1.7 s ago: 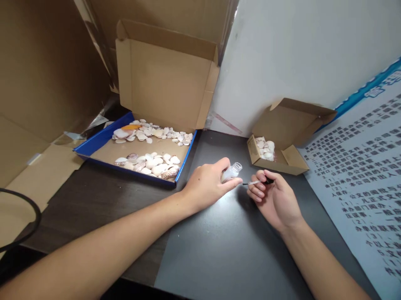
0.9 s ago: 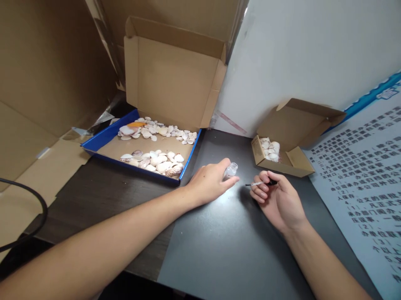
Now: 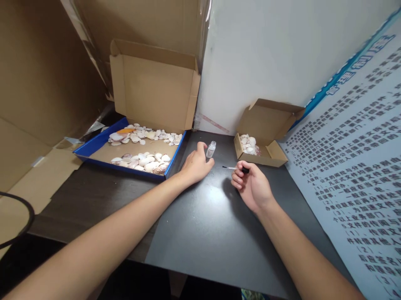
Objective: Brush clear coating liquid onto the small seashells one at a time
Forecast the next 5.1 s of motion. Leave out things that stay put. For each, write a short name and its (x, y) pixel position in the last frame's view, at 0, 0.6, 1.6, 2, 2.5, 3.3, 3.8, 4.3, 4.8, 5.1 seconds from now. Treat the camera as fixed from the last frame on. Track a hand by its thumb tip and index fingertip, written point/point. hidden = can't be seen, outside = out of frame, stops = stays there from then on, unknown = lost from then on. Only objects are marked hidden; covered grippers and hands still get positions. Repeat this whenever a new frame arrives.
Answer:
black cap with applicator brush: (238, 169) (230, 170) (227, 174) (226, 175) (226, 173) (227, 174) (228, 175) (228, 175) (227, 175) (225, 176)
small brown patterned seashell: hidden (206, 169) (211, 176) stops
left hand: (212, 159)/(208, 149) (203, 174)/(208, 170) (215, 177)/(211, 177) (214, 182)/(209, 182) stops
right hand: (240, 162)/(243, 169) (234, 164)/(235, 173) (233, 170)/(230, 177) (230, 168)/(228, 177) (226, 173)/(228, 176) (225, 173)/(226, 178) (225, 174)/(228, 179) (226, 173)/(228, 179) (225, 176)/(228, 181) (225, 177)/(227, 183)

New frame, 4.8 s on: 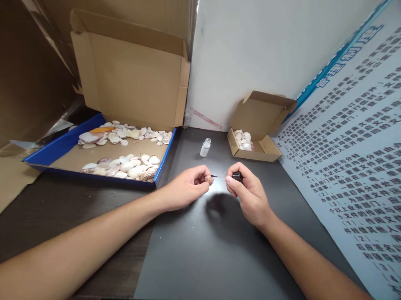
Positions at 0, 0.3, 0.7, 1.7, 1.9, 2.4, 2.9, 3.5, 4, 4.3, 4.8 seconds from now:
right hand: (225, 177)/(228, 183) (226, 179)/(228, 185) (227, 177)/(230, 184) (229, 175)/(232, 185) (228, 176)/(231, 185) (224, 179)/(227, 187) (231, 179)/(232, 189) (232, 177)/(232, 186) (233, 178)/(236, 189) stops

